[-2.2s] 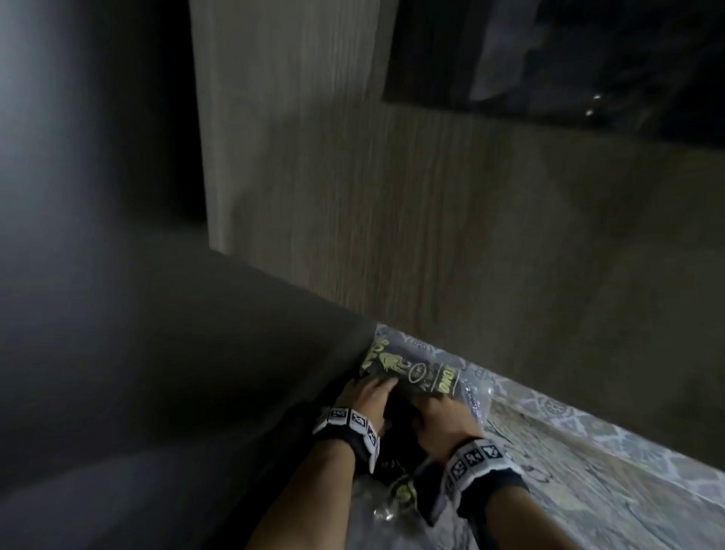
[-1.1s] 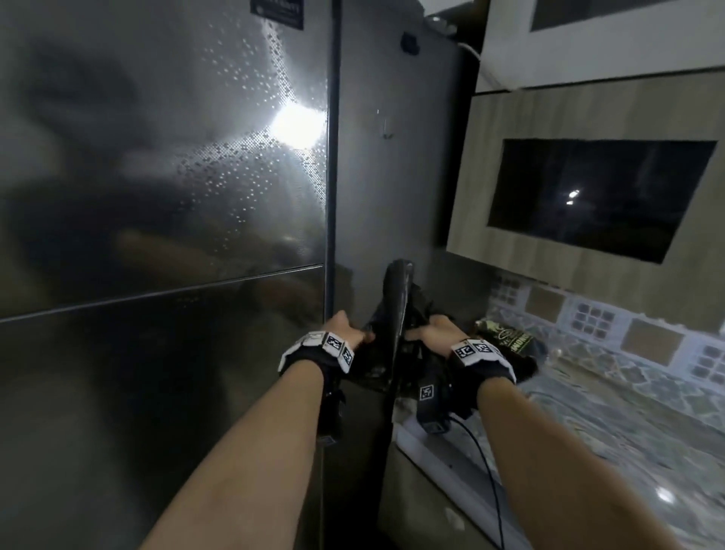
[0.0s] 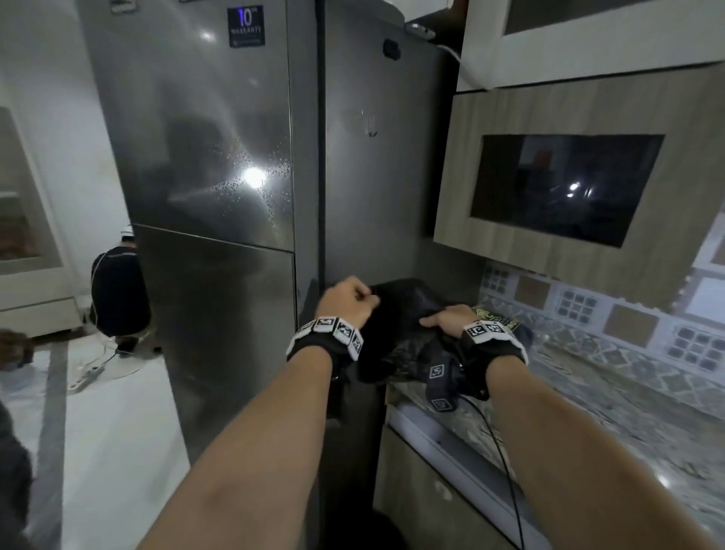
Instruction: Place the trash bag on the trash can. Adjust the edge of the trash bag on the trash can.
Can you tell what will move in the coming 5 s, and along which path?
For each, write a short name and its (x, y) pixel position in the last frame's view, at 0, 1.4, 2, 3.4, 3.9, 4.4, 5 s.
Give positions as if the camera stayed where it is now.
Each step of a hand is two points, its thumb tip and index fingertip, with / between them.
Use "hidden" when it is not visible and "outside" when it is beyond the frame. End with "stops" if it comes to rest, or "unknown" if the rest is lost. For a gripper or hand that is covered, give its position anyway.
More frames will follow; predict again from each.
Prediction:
black trash bag: (402, 329) (366, 412) (372, 481) outside outside outside outside
left hand: (379, 300)/(370, 298) (344, 376)/(329, 377) (342, 458)/(343, 459) (327, 536)/(322, 539) outside outside outside/(343, 544)
right hand: (418, 322)/(430, 324) (406, 389)/(407, 391) (404, 464)/(398, 467) (393, 541)/outside outside outside outside/(386, 545)

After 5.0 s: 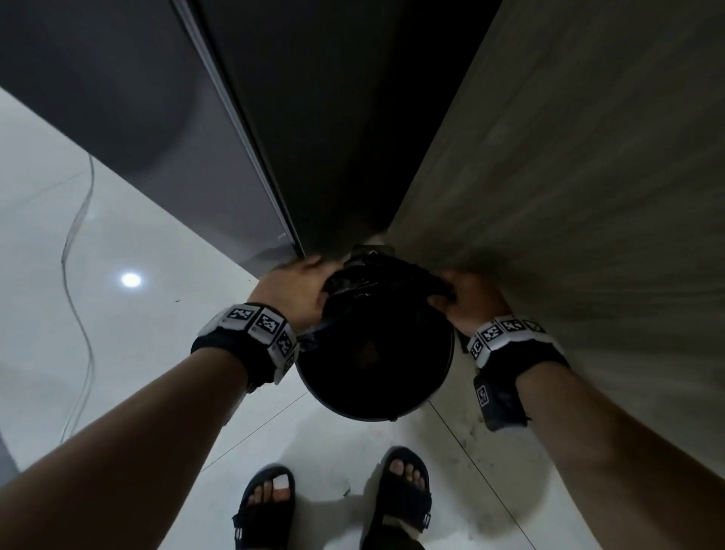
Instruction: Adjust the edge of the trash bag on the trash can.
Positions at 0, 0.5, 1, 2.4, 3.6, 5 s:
black trash bag: (377, 289) (377, 297) (371, 316) (362, 355) (365, 387) (378, 312)
small round trash can: (374, 346) (374, 346) (374, 346) (361, 366) (363, 394) (376, 327)
left hand: (336, 289)/(340, 267) (312, 335)/(313, 306) (287, 399)/(283, 350) (321, 500)/(362, 445) (355, 306)/(359, 279) (309, 311)/(305, 258)
right hand: (430, 297)/(431, 271) (453, 342)/(451, 312) (459, 369)/(458, 348) (412, 447)/(409, 433) (385, 311)/(385, 281) (457, 325)/(454, 278)

